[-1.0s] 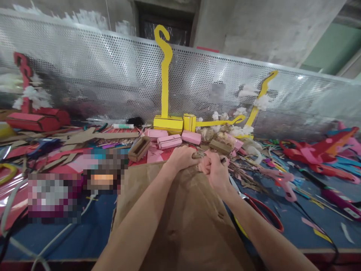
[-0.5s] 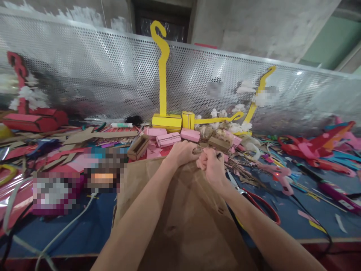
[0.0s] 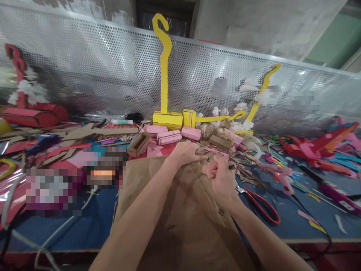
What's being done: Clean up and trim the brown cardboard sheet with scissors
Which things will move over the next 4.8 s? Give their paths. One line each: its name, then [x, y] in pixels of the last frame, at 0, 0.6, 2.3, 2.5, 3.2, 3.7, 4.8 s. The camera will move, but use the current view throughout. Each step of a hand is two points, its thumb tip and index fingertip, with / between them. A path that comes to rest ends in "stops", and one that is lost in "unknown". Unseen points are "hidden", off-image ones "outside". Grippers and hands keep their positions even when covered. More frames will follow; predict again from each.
large brown cardboard sheet: [172, 213] [173, 213] [175, 217] [174, 217] [174, 220] [175, 216] [174, 201]
slim metal craft knife: [219, 163] [220, 166] hidden [229, 186] [240, 208] [229, 186] [227, 171]
left hand: [208, 156]/[196, 153] [209, 156]/[197, 153] [211, 160]/[197, 156] [207, 158]/[195, 154] [210, 159]/[197, 155] [209, 158]/[196, 155] [208, 142]/[197, 138]

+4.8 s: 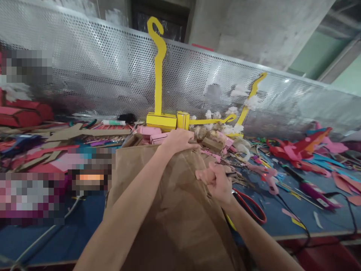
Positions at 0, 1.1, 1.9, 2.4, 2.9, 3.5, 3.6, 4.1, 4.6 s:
slim metal craft knife: [217, 174] [225, 191] [234, 209] [232, 202] [243, 215] [246, 218] [244, 217] [241, 218] [235, 212]
left hand: [200, 146]/[190, 141] [210, 147]/[192, 145] stops
right hand: [211, 162]/[220, 185] [219, 176]/[229, 201] [227, 197]/[234, 224] [225, 192]/[238, 218] [243, 206]/[251, 229] [254, 203]/[251, 232] [253, 203]/[251, 232] [246, 202]/[247, 231] [235, 194]/[235, 220]

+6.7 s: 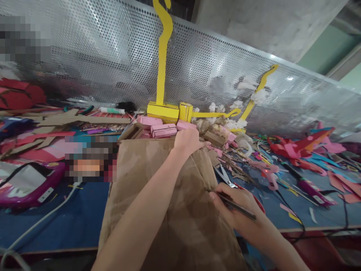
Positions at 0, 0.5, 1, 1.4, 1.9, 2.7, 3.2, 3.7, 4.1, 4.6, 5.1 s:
large brown cardboard sheet: [165, 201] [167, 202] [167, 202] [166, 200] [164, 200] [163, 200] [165, 202] [164, 200] [164, 196] [162, 185] [164, 189]
slim metal craft knife: [230, 203] [232, 212] [235, 226] [237, 226] [231, 223] [234, 238] [236, 243] [233, 251] [236, 253] [223, 236] [231, 245]
left hand: [214, 141]/[194, 139] [212, 142]/[193, 139] [214, 144]/[195, 139] [218, 142]/[197, 138] [217, 142]/[197, 138] [218, 142]/[198, 138] [214, 140]/[196, 138] [215, 141]/[197, 138] [225, 131]/[204, 128] [227, 120]/[205, 118] [235, 122]/[212, 113]
right hand: [213, 195]/[219, 206] [214, 199]/[225, 216] [218, 208]/[225, 226] [220, 208]/[223, 223] [215, 201]/[220, 221] [221, 220]/[226, 239] [221, 219]/[224, 236] [230, 245]/[229, 255] [223, 224]/[222, 233] [214, 207]/[213, 219] [217, 215]/[219, 230]

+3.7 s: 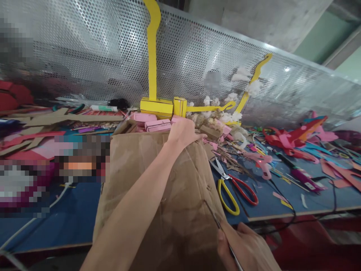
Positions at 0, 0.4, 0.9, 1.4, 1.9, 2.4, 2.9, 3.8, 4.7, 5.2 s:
large brown cardboard sheet: [159, 195] [158, 191] [155, 180] [157, 184] stops
slim metal craft knife: [225, 238] [227, 239] [215, 224] [222, 232] [221, 231] [220, 235] [220, 233] [219, 240] [219, 236] hidden
left hand: [207, 134]/[191, 132] [217, 123]/[197, 122] [218, 112]/[197, 111] [225, 113]/[202, 105] [222, 119]/[203, 111] [221, 121]/[202, 112] [217, 121]/[200, 115] [218, 122]/[199, 114] [216, 123]/[199, 115] [215, 122]/[199, 115]
right hand: [222, 233]/[221, 242] [215, 214]/[215, 222] [206, 198]/[206, 210] [209, 205]/[211, 220] [217, 224]/[217, 240] [212, 217]/[211, 229] [212, 212]/[211, 224] [218, 233]/[215, 246] [211, 217]/[211, 229] unknown

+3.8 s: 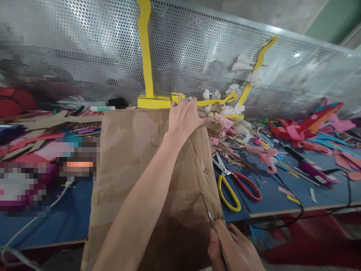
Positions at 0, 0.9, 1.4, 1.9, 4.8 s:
left hand: [215, 115]/[195, 109] [213, 116]/[196, 110] [212, 116]/[196, 110] [211, 116]/[195, 107] [213, 109]/[195, 101]
right hand: [216, 231]/[212, 243] [208, 215]/[208, 226] unknown

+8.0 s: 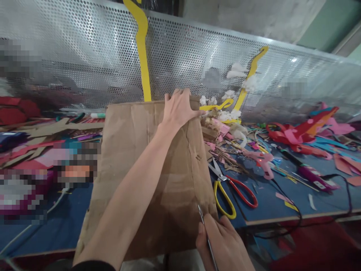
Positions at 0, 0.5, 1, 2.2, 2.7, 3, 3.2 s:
slim metal craft knife: [208, 237] hidden hidden [208, 227] [212, 234] [210, 235] [210, 240]
left hand: [207, 110]/[191, 100] [192, 114]/[179, 106] [186, 126]/[180, 122] stops

